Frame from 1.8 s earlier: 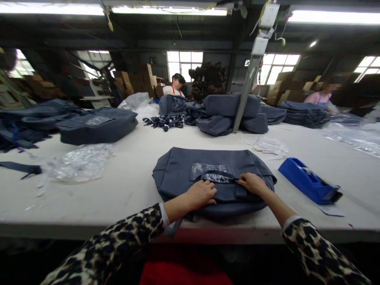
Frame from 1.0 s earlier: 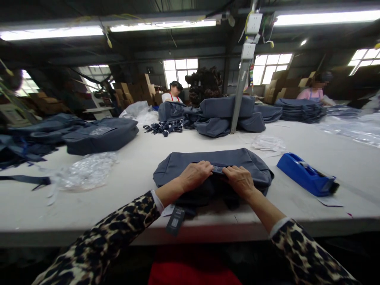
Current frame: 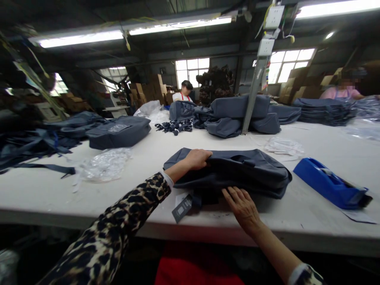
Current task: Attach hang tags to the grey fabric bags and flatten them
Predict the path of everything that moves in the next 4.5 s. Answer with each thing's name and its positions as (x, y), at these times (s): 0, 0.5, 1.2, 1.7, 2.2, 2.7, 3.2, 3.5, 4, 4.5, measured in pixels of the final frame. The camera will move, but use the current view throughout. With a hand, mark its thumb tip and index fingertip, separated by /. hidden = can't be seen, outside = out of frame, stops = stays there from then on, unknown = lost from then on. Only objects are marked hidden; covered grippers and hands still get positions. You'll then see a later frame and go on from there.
grey fabric bag with handles and hang tags: (229, 176) (230, 174) (233, 177) (230, 175) (230, 176) (215, 171) (216, 168) (218, 168) (218, 166) (227, 174)
left hand: (209, 165)/(209, 160) (208, 162)/(208, 157) (187, 184)/(195, 165) (180, 168)/(184, 167) (175, 179)/(170, 166) (177, 184)/(175, 178) (176, 179)/(174, 176) (177, 177)/(173, 172) (177, 170)/(178, 172) (171, 173)/(171, 173)
right hand: (233, 198)/(222, 190) (230, 193)/(227, 196) (210, 192)/(204, 185) (197, 193)/(193, 188) (186, 194)/(179, 185) (178, 169)/(179, 167) (178, 168)/(179, 167) (179, 170)/(180, 169) (179, 168)/(180, 168) (179, 188)/(177, 188)

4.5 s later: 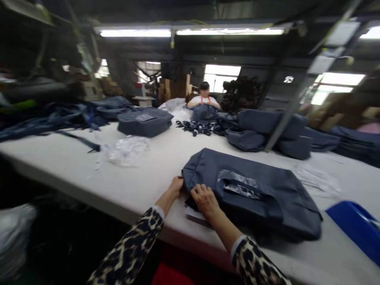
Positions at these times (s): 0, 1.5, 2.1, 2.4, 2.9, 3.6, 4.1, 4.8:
grey fabric bag with handles and hang tags: (249, 194) (255, 187) (239, 184) (237, 183) (233, 184) (240, 187) (243, 186) (233, 185)
left hand: (189, 175)/(188, 174) (285, 208)/(289, 205) (277, 213)/(290, 211) (275, 223)/(297, 224) (275, 230)/(296, 225) (245, 212)/(259, 209) (249, 221)/(252, 206) (254, 173)/(243, 176)
right hand: (195, 194)/(193, 193) (330, 236)/(324, 228) (283, 231)/(281, 218) (321, 227)/(317, 219) (301, 209)/(305, 211) (284, 213)/(278, 202) (259, 200)/(255, 194) (238, 209)/(238, 195)

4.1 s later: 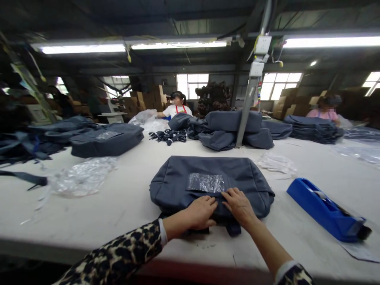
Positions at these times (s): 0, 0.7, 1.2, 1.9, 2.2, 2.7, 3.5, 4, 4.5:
grey fabric bag with handles and hang tags: (211, 188) (200, 190) (207, 181) (196, 191) (202, 191) (205, 188) (206, 185) (217, 171) (218, 200)
left hand: (217, 224)/(220, 207) (218, 173)/(209, 178) (214, 168)/(214, 175) unknown
right hand: (227, 199)/(223, 194) (207, 214)/(207, 199) unknown

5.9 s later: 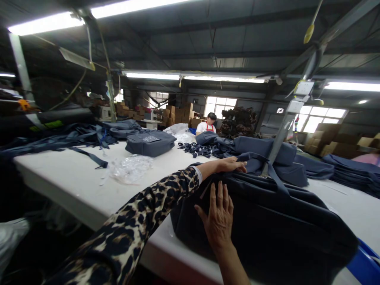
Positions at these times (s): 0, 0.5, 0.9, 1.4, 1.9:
grey fabric bag with handles and hang tags: (258, 226) (260, 228) (258, 226) (250, 222) (250, 224)
left hand: (248, 163)/(247, 174) (248, 163)/(248, 174) (249, 165)/(248, 175) (252, 165)/(250, 174) (247, 148)/(253, 176)
right hand: (205, 201)/(213, 184) (234, 211)/(222, 191) (215, 203)/(221, 191) (269, 187)/(279, 176) (277, 195)/(273, 191)

